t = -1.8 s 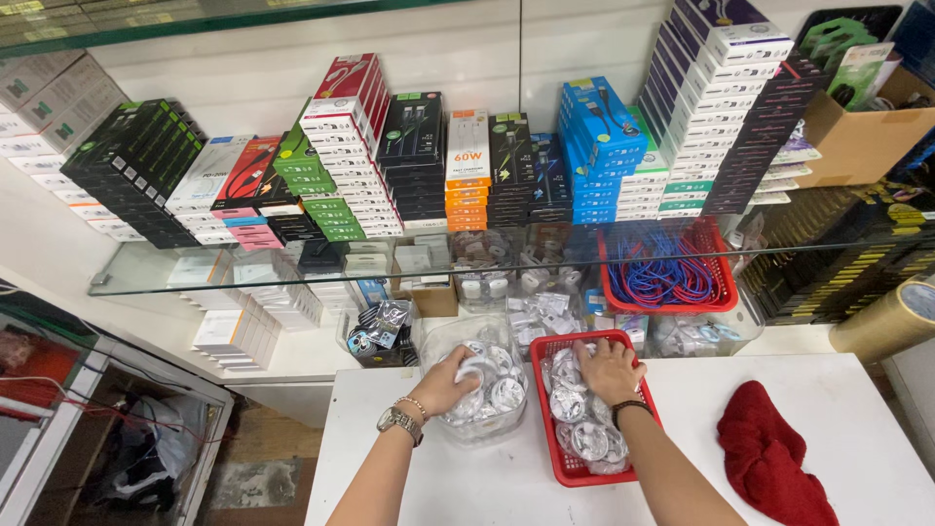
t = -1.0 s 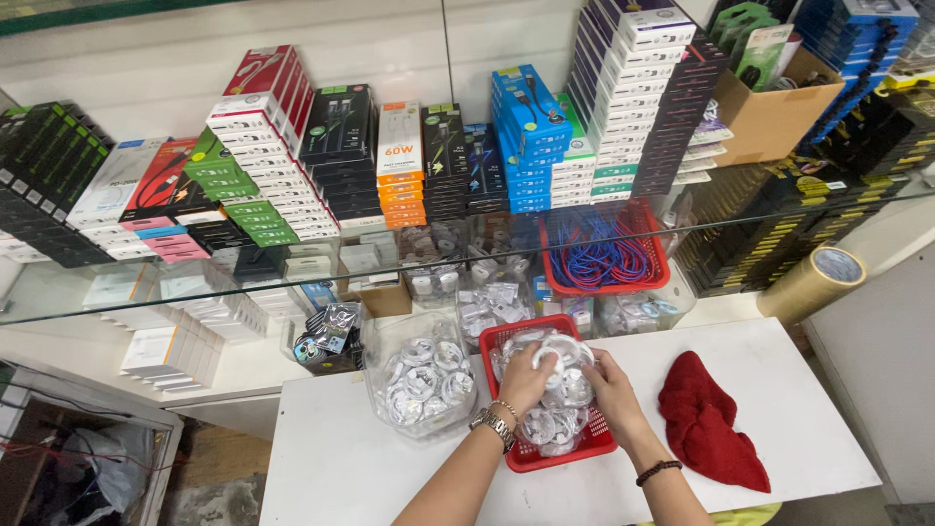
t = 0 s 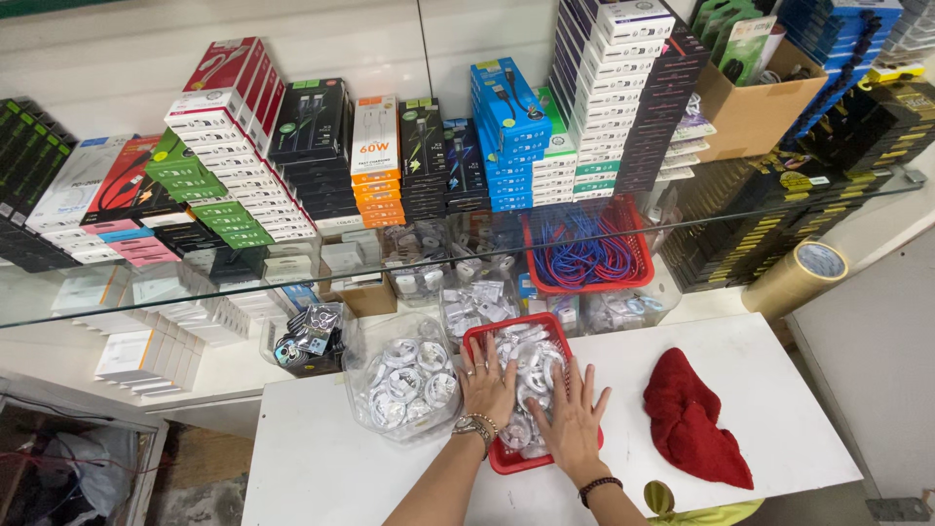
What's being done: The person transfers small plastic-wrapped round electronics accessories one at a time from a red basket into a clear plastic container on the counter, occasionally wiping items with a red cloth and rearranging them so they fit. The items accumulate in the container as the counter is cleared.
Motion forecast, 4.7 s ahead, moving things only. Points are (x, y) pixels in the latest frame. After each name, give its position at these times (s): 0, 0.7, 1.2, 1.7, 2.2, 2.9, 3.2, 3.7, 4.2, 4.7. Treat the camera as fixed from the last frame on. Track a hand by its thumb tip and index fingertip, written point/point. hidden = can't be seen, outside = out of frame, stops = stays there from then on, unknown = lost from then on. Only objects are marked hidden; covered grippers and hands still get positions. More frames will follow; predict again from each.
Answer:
bunch of wrapped white cables: hidden (420, 356) (426, 362) (425, 368) (433, 388) (534, 389) (533, 378) hidden hidden hidden
wrapped white coiled cable: hidden hidden hidden hidden hidden hidden hidden hidden (422, 354) (511, 336)
left hand: (520, 356)/(492, 327) (432, 382)/(387, 344) (430, 364)/(407, 344) (412, 365)/(412, 355) (402, 343)/(401, 330) (513, 395)/(513, 366) (527, 410)/(523, 374) (420, 363)/(411, 355) (421, 350)/(416, 330) (437, 338)/(441, 333)
right hand: (535, 401)/(561, 365) (434, 383)/(428, 325) (427, 397)/(423, 340) (426, 384)/(425, 348) (447, 393)/(443, 366) (540, 413)/(522, 379) (532, 421)/(524, 384) (458, 373)/(447, 348) (434, 357)/(429, 339) (522, 326)/(518, 313)

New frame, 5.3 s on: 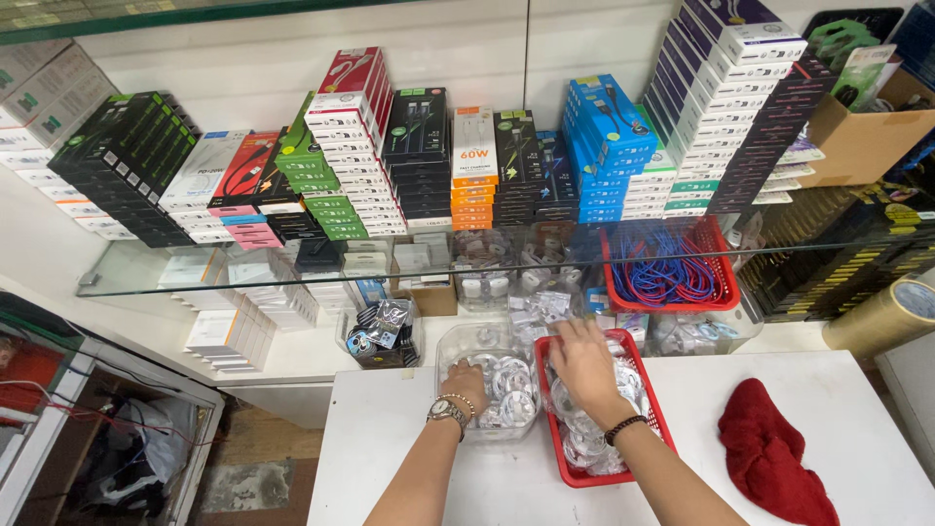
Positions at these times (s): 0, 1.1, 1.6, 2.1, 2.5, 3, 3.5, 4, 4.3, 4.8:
bunch of wrapped white cables: hidden (582, 341) (590, 379) hidden hidden hidden hidden hidden hidden hidden
bunch of wrapped white cables: hidden hidden hidden hidden (488, 367) (513, 357) (591, 362) (601, 395) hidden hidden
left hand: (481, 398)/(477, 369) (573, 330)/(556, 311) (604, 469)/(585, 402) (550, 372)/(551, 366) (484, 377)/(468, 344) (473, 386)/(477, 377) (568, 350)/(566, 336) (595, 443)/(585, 387) (524, 342)/(524, 342) (487, 394)/(493, 377)
right hand: (552, 346)/(550, 339) (578, 341)/(572, 314) (595, 392)/(605, 352) (586, 334)/(594, 314) (504, 395)/(472, 384) (513, 356)/(509, 336) (597, 357)/(591, 348) (601, 421)/(612, 378) (604, 377)/(612, 352) (516, 408)/(507, 398)

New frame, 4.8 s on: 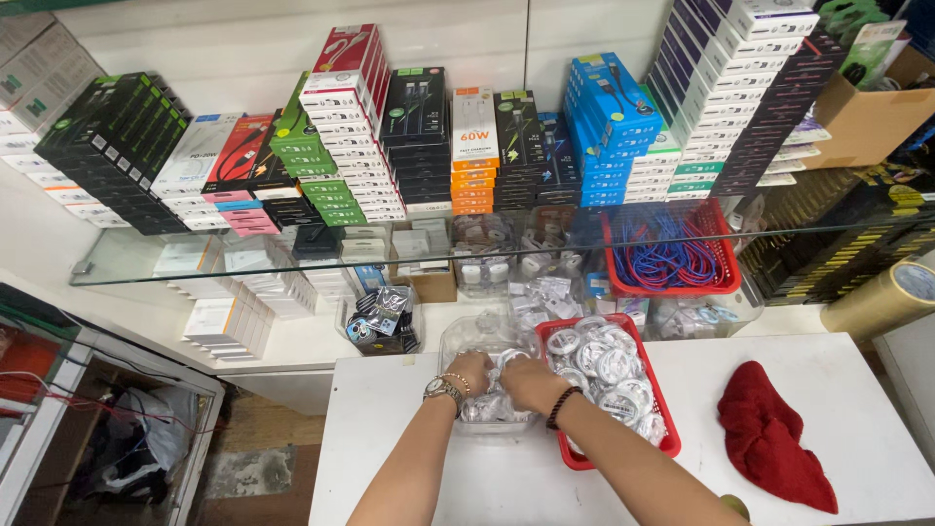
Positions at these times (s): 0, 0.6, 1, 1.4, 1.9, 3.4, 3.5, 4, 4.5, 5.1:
bunch of wrapped white cables: (505, 364) (598, 362) (647, 401) (623, 416) hidden hidden hidden hidden hidden hidden
bunch of wrapped white cables: hidden hidden hidden (485, 394) (587, 374) hidden hidden hidden hidden hidden
left hand: (489, 381)/(494, 364) (506, 432)/(475, 393) (494, 432)/(476, 411) (491, 423)/(470, 382) (591, 369)/(591, 356) (496, 312)/(505, 320) (489, 327)/(487, 329) (489, 400)/(485, 363) (480, 396)/(481, 361) (564, 334)/(562, 327)
right hand: (518, 394)/(509, 385) (591, 357)/(604, 336) (642, 401)/(641, 377) (614, 450)/(623, 400) (624, 386)/(619, 355) (580, 362)/(584, 328) (566, 346)/(565, 324) (498, 375)/(487, 365) (504, 385)/(485, 363) (626, 373)/(627, 339)

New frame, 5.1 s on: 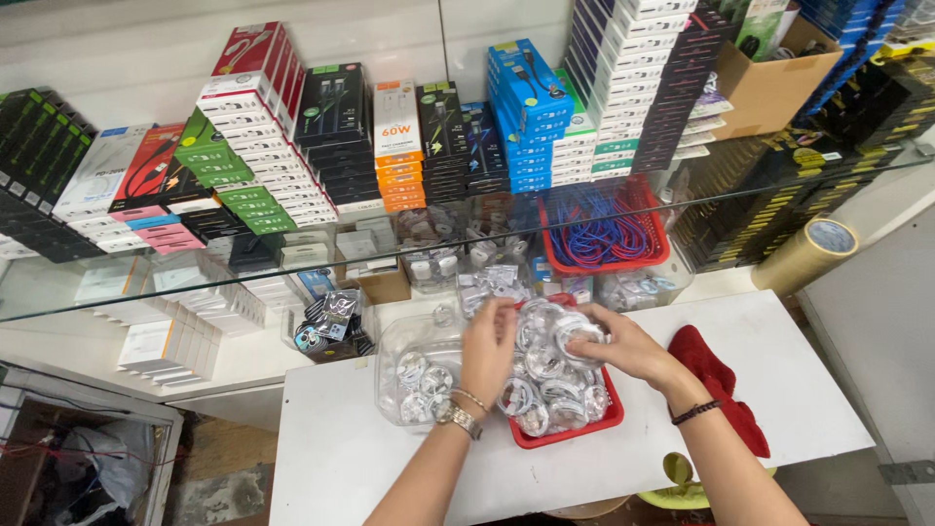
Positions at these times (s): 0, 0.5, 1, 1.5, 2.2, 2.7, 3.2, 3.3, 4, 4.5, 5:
bunch of wrapped white cables: (576, 336) (589, 352) (564, 357) hidden hidden hidden hidden hidden hidden hidden hidden
large bunch of wrapped white cables: hidden hidden hidden hidden (440, 391) (440, 391) (438, 401) (437, 401) (446, 371) (517, 315) (649, 372)
left hand: (509, 317)/(508, 311) (554, 381)/(521, 348) (538, 364)/(517, 346) (540, 362)/(515, 337) (551, 370)/(535, 334) (438, 328)/(434, 330) (450, 386)/(444, 363) (444, 385)/(450, 368) (435, 384)/(430, 363) (512, 296)/(507, 284) (644, 330)/(617, 326)
right hand: (570, 348)/(572, 315) (576, 356)/(594, 328) (559, 373)/(571, 338) (554, 359)/(570, 329) (566, 371)/(572, 339) (483, 322)/(483, 311) (453, 428)/(444, 390) (456, 432)/(444, 394) (472, 365)/(459, 338) (540, 313)/(521, 281) (653, 362)/(635, 349)

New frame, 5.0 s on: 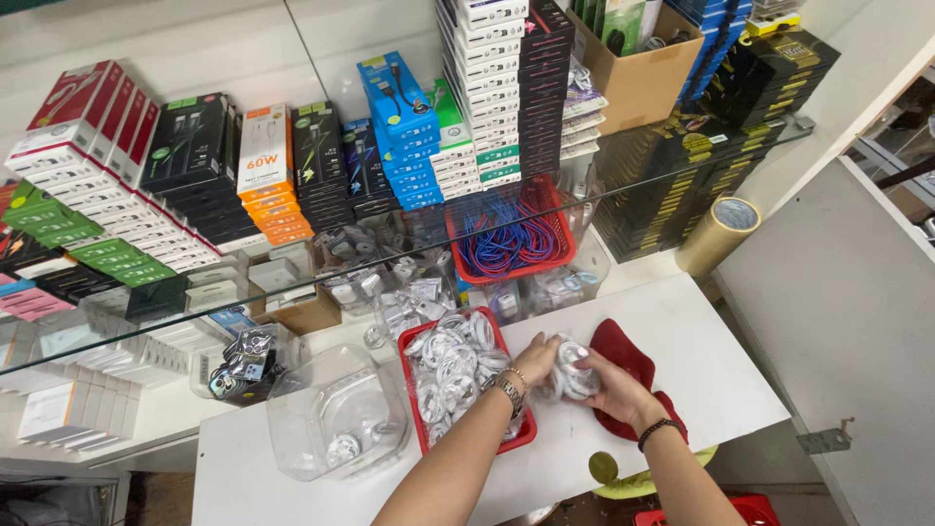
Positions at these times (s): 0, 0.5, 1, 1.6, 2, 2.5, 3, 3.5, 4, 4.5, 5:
clear plastic container: (336, 416) (336, 416) (336, 416) (336, 416) (336, 416) (336, 416) (327, 424) (262, 452) stops
red cloth: (628, 373) (628, 373) (628, 373) (628, 373) (628, 373) (628, 373) (628, 373) (628, 373) (621, 377) (623, 364) (571, 333)
large bunch of wrapped white cables: (570, 370) (542, 375) stops
wrapped white coiled cable: (343, 449) (343, 449) (356, 418) (374, 375) (387, 344) (536, 362) hidden hidden hidden hidden hidden
left hand: (567, 327)/(547, 323) (461, 292)/(472, 295) (371, 425)/(363, 419) (368, 398)/(372, 392) (379, 324)/(396, 320) (530, 346)/(526, 333) (392, 367)/(373, 332) (383, 380)/(366, 352) (484, 351)/(483, 335) (546, 369)/(549, 357) (526, 328)/(530, 318)
right hand: (575, 359)/(562, 346) (533, 334)/(547, 314) (380, 420)/(378, 420) (385, 415)/(386, 415) (384, 349)/(384, 305) (538, 350)/(545, 326) (503, 304)/(498, 294) (510, 298)/(508, 296) (601, 350)/(632, 328) (620, 315)/(628, 321) (557, 337)/(564, 298)

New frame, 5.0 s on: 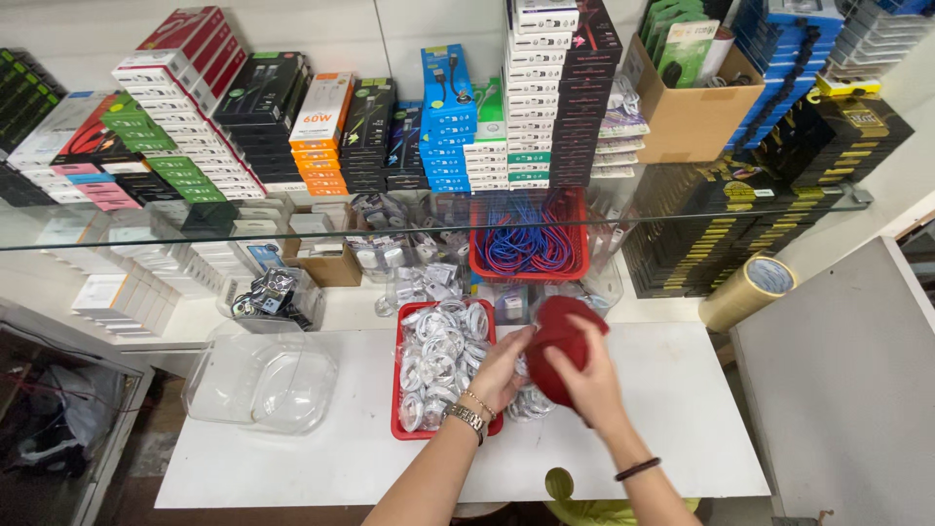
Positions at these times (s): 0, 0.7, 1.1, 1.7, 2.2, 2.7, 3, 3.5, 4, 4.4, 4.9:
clear plastic container: (263, 383) (263, 383) (263, 383) (263, 383) (263, 383) (263, 383) (263, 383) (329, 372) (321, 382) (313, 377) (313, 377)
red cloth: (564, 351) (515, 332) (476, 337) (496, 341) (553, 315) (606, 380) (606, 380) (606, 380) (606, 380) (606, 380) (610, 393)
wrapped white coiled cable: (522, 361) (488, 343) (481, 339) (470, 332) (511, 347) (431, 330) (288, 316) (343, 370) (355, 366) stops
wrapped white coiled cable: hidden hidden hidden hidden hidden hidden hidden hidden hidden (467, 341) (486, 331)
left hand: (527, 338)/(536, 330) (476, 322)/(496, 315) (462, 312)/(477, 305) (462, 308)/(472, 305) (498, 328)/(509, 312) (444, 325)/(438, 315) (309, 312)/(309, 305) (354, 361)/(339, 362) (378, 331)/(365, 337) (476, 335)/(475, 336) (476, 331)/(481, 330)
right hand: (552, 352)/(569, 317) (518, 290)/(531, 284) (477, 319)/(487, 297) (487, 321)/(511, 287) (548, 295)/(573, 272) (495, 317)/(500, 294) (353, 320)/(347, 296) (385, 370)/(373, 372) (439, 314)/(438, 305) (503, 357)/(500, 346) (565, 388)/(599, 352)

